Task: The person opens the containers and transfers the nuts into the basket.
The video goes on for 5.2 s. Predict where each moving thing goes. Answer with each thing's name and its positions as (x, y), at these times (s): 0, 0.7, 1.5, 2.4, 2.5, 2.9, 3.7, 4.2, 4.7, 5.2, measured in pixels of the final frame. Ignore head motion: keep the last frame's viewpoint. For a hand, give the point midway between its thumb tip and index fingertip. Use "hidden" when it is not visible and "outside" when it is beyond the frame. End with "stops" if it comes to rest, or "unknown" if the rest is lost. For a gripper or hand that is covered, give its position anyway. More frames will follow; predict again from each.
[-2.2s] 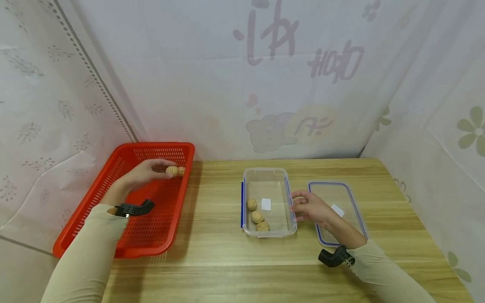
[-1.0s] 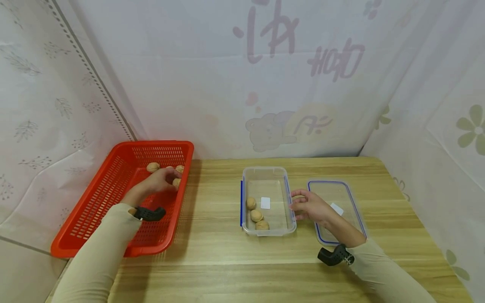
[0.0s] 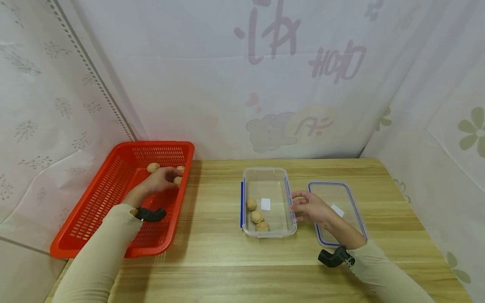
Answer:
left hand: (174, 182) (166, 171) (168, 156) (202, 164) (206, 166) (220, 174) (246, 183) (257, 190) (254, 199) (251, 201)

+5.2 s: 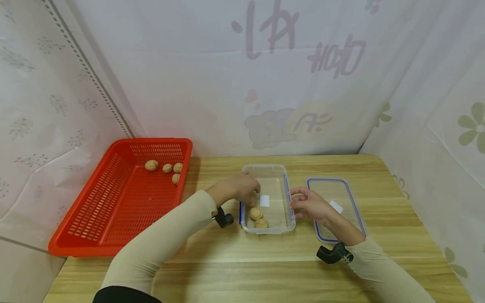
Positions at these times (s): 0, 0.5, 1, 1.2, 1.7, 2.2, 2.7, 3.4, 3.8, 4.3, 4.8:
walnut: (252, 200) (253, 199) (256, 193) (256, 189) (258, 182) (257, 178) (244, 169) (215, 160) (194, 156) (176, 157) (165, 161)
left hand: (249, 199) (244, 201) (252, 194) (253, 191) (254, 183) (254, 180) (242, 171) (213, 160) (191, 156) (171, 156) (161, 161)

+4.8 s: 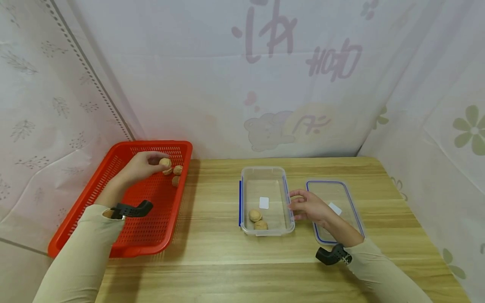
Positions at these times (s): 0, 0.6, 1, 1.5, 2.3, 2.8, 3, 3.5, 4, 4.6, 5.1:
walnut: (165, 163) (160, 174) (164, 179) stops
left hand: (161, 163) (155, 173) (159, 178) (161, 180) (161, 178) (150, 164) (151, 160) (167, 154) (187, 155) (210, 158) (237, 166)

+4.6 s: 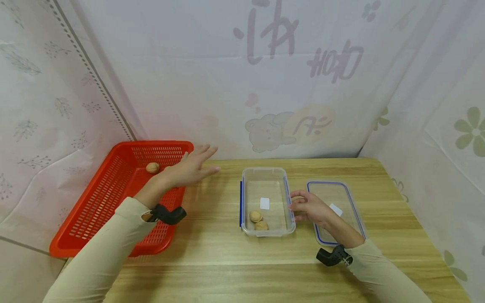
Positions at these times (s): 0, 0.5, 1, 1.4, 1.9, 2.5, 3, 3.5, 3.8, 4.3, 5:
walnut: (256, 216) (256, 216) (256, 216) (256, 216) (256, 216) (256, 216) (257, 217) (260, 212) (261, 203) (263, 196) (265, 187)
left hand: (211, 158) (238, 167) (257, 178) (265, 188) (261, 204) (253, 213) (252, 218) (255, 213) (257, 204) (260, 198) (263, 189)

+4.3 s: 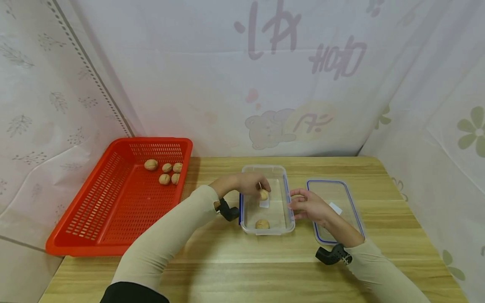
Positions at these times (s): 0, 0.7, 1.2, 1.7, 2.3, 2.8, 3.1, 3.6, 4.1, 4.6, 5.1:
walnut: (262, 194) (264, 186) (259, 177) (240, 165) (214, 159) (188, 157) (176, 158) (159, 163) (150, 168) (151, 173) (154, 178)
left hand: (259, 196) (262, 187) (257, 178) (238, 166) (210, 159) (184, 156) (172, 158) (156, 162) (146, 166) (145, 172) (147, 177)

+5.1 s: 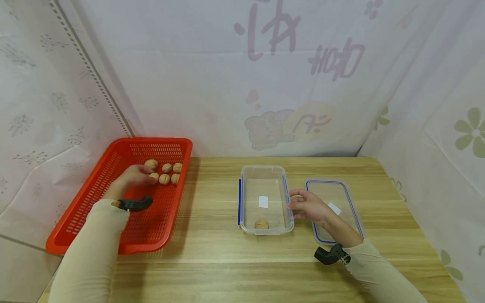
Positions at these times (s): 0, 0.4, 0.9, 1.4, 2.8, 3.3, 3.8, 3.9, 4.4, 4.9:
left hand: (147, 177) (149, 178) (146, 175) (141, 169) (176, 161) (194, 162) (218, 165) (223, 166) (247, 176) (263, 190)

